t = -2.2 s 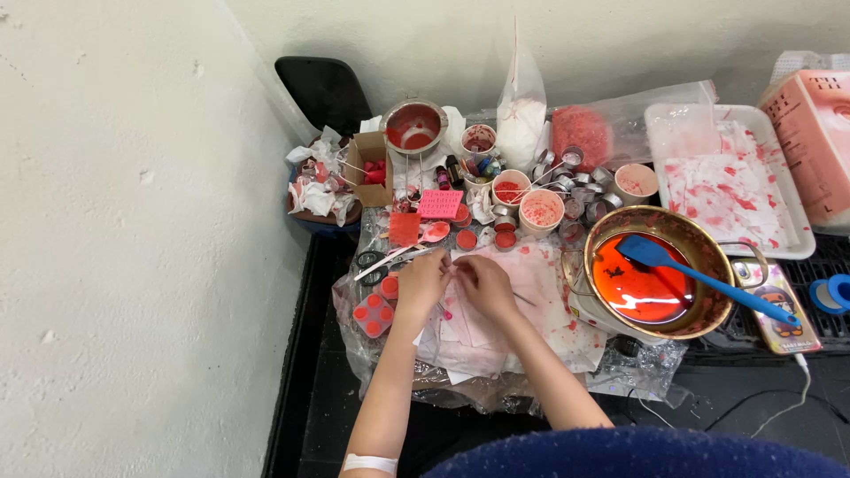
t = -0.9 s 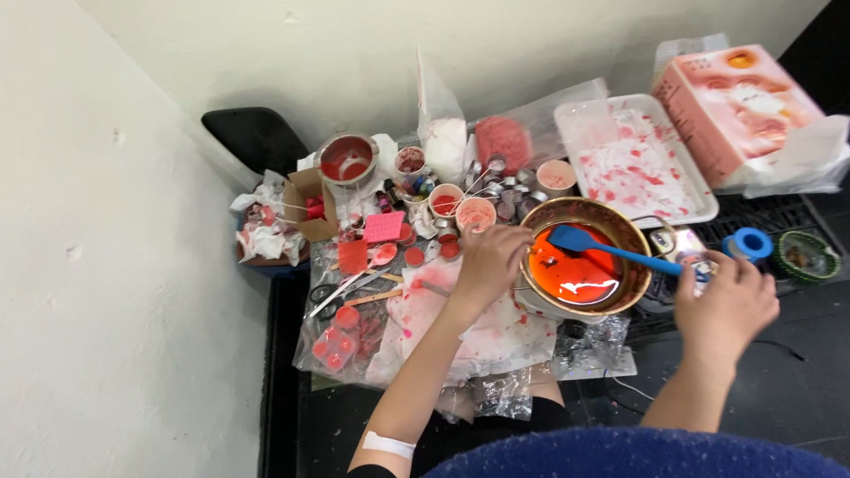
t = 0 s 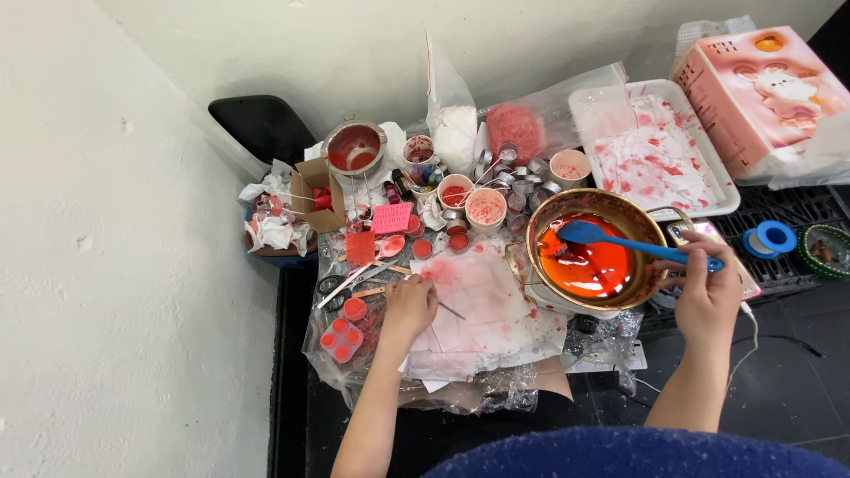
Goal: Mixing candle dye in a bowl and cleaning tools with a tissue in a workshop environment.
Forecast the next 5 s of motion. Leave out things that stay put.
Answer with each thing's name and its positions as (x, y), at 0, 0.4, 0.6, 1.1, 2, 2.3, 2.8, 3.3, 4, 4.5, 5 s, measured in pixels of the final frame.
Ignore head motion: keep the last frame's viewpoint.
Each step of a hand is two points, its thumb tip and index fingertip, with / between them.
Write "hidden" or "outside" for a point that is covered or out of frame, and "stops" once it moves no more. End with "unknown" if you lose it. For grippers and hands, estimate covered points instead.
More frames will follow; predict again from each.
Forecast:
blue silicone spatula: (637, 247) (668, 267) (663, 263) (667, 278) (644, 268) (635, 260) (622, 260) (616, 255) (629, 253) (615, 257) (619, 259)
gold metal pot: (595, 250) (595, 250) (595, 250) (595, 250) (584, 244) (580, 239) stops
metal craft knife with pink end: (448, 308) (440, 317) hidden hidden (399, 313) stops
left hand: (433, 296)/(430, 294) (440, 308)/(425, 302) (412, 305)/(411, 288) (460, 293)/(452, 280) (510, 269)/(504, 238) (506, 263)/(500, 231) (507, 263)/(504, 227) stops
right hand: (696, 249)/(688, 247) (703, 253)/(727, 260) (702, 255)/(703, 266) (725, 265)/(706, 285) (704, 249)/(692, 263) (689, 243)/(677, 253) (671, 250)/(663, 258) (666, 248)/(657, 255) (687, 247)/(676, 251) (660, 256)/(651, 264) (673, 254)/(663, 264)

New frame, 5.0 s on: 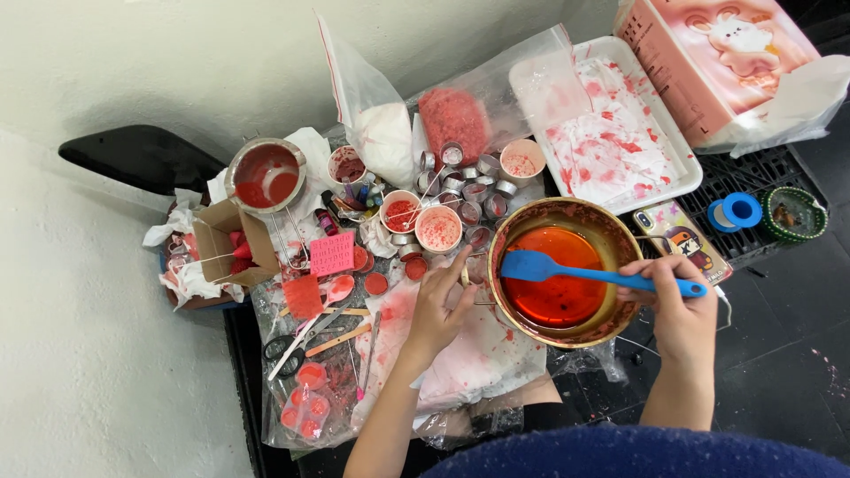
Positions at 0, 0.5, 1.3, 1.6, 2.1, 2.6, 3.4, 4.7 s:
blue silicone spatula: (602, 276) (607, 281) (594, 278) (600, 274) (593, 277) (599, 276) (602, 286) (598, 294)
right hand: (657, 262)/(647, 274) (665, 269)/(653, 281) (649, 266)/(636, 276) (661, 264)/(648, 273) (649, 266)/(637, 277) (660, 266)/(647, 275) (658, 276)/(646, 286) (653, 287)/(640, 298)

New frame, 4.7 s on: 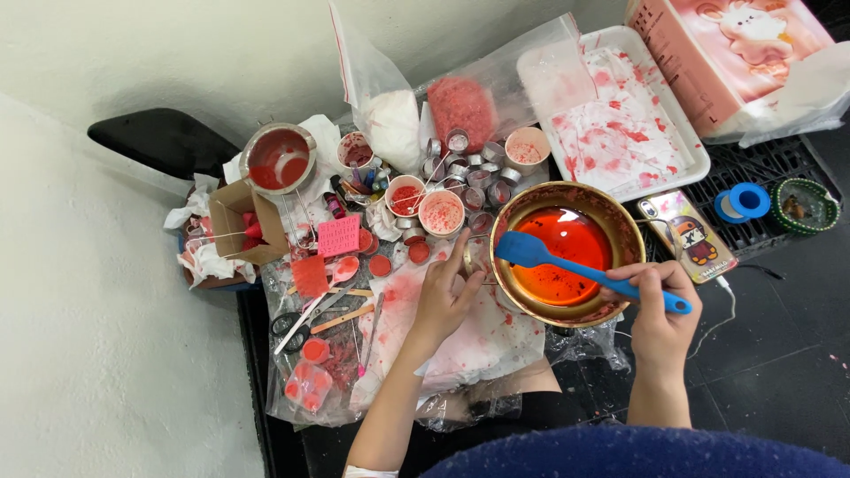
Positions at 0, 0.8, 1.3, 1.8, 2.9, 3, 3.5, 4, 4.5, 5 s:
blue silicone spatula: (592, 275) (628, 276) stops
pink tweezers: hidden hidden hidden hidden hidden hidden (320, 277) (501, 256) (557, 255) (535, 256)
white spoon with red stains: (319, 300) (319, 300) (319, 300) (319, 300) (319, 300) (319, 300) (340, 309) stops
wooden craft stick: hidden hidden hidden (362, 289) (362, 289) (362, 289) (348, 277) (352, 262) stops
left hand: (483, 277)/(464, 231) (484, 268)/(468, 224) (482, 262)/(462, 216) (337, 306)/(337, 295) (314, 309)/(312, 308) (313, 307)/(310, 306) (312, 289)/(304, 287) (463, 295)/(461, 280) (484, 259)/(475, 225) (479, 259)/(475, 227)
right hand: (649, 270)/(636, 281) (691, 280)/(695, 282) (689, 278)/(693, 285) (594, 259)/(582, 247) (430, 289)/(419, 281) (431, 290)/(419, 282) (425, 291)/(416, 281) (505, 263)/(490, 259) (551, 257)/(545, 240) (531, 262)/(530, 251)

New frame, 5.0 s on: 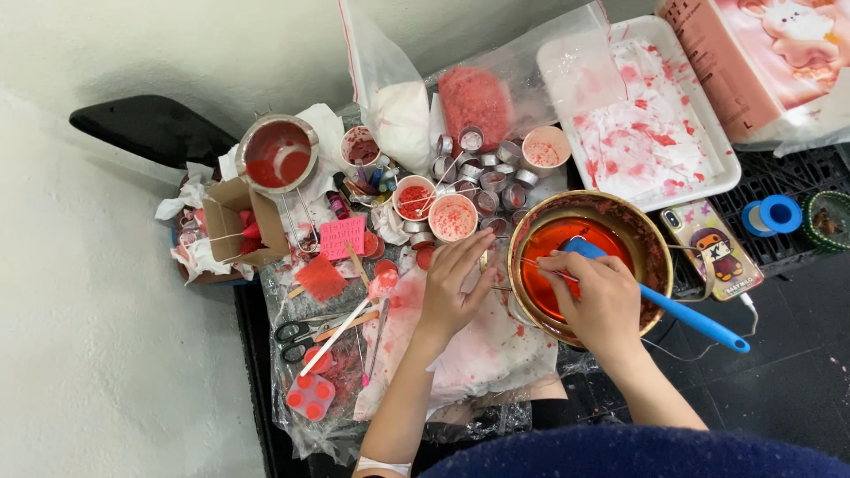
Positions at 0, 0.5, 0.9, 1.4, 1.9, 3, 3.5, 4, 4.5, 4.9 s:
pink tweezers: (554, 270) (561, 266) (590, 270) (491, 318) (475, 328) (483, 322) (469, 330) (479, 324) (498, 310) (488, 313)
left hand: (494, 270)/(490, 236) (494, 270)/(489, 236) (494, 273)/(489, 235) (358, 294)/(416, 233) (351, 297)/(413, 240) (357, 309)/(400, 238) (345, 318)/(395, 240) (343, 319)/(394, 242) (422, 308)/(392, 249) (414, 306)/(381, 253)
right hand: (548, 276)/(549, 265) (563, 268)/(562, 264) (582, 270)/(586, 263) (495, 321)/(500, 312) (474, 335)/(479, 326) (481, 328)/(487, 323) (463, 336)/(469, 328) (475, 326)/(484, 324) (494, 316)/(506, 311) (487, 319)/(499, 312)

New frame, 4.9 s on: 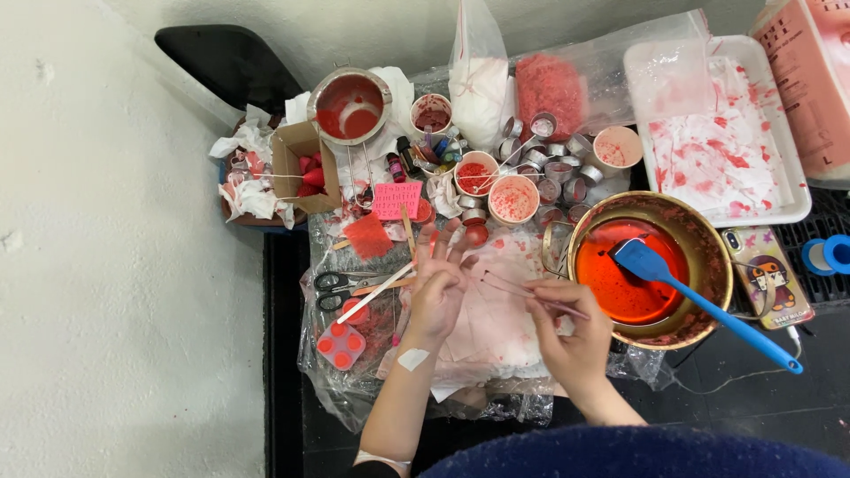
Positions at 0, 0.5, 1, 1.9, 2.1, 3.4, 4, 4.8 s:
pink tweezers: (534, 295) (510, 291) (473, 251) hidden hidden (522, 281) (712, 299) (634, 265)
crumpled white tissue: (444, 195) (444, 195) (444, 195) (444, 195) (444, 195) (468, 248) (468, 265) (482, 273)
left hand: (457, 278)/(434, 221) (459, 279)/(466, 263) (439, 266)/(434, 252) (436, 235)/(434, 219) (434, 231)/(432, 213) (448, 257)/(449, 239) (455, 277)/(456, 249) (465, 283)/(468, 257)
right hand: (532, 300)/(546, 296) (507, 297)/(516, 290) (476, 262)/(479, 250) (454, 223)/(458, 221) (461, 223)/(465, 221) (523, 290)/(532, 283) (697, 293)/(705, 292) (631, 271)/(645, 268)

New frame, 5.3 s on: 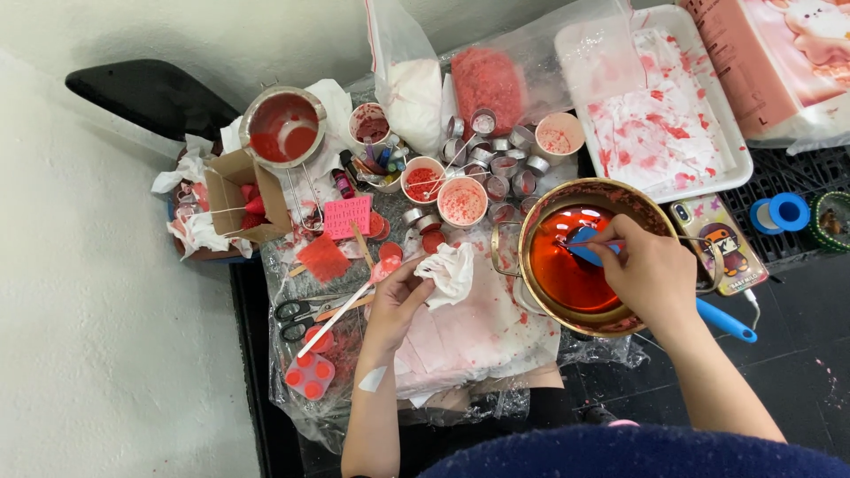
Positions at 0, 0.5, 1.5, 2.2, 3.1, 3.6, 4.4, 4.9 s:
pink tweezers: (591, 243) (606, 236) (620, 251) (644, 265) (641, 287) (647, 286) (626, 253) (646, 281)
right hand: (591, 246)/(603, 245) (620, 239)/(626, 237) (633, 258)/(635, 252) (642, 271)/(665, 256) (645, 286)/(650, 282) (664, 286)/(664, 281) (642, 256)/(649, 252) (655, 285)/(677, 280)

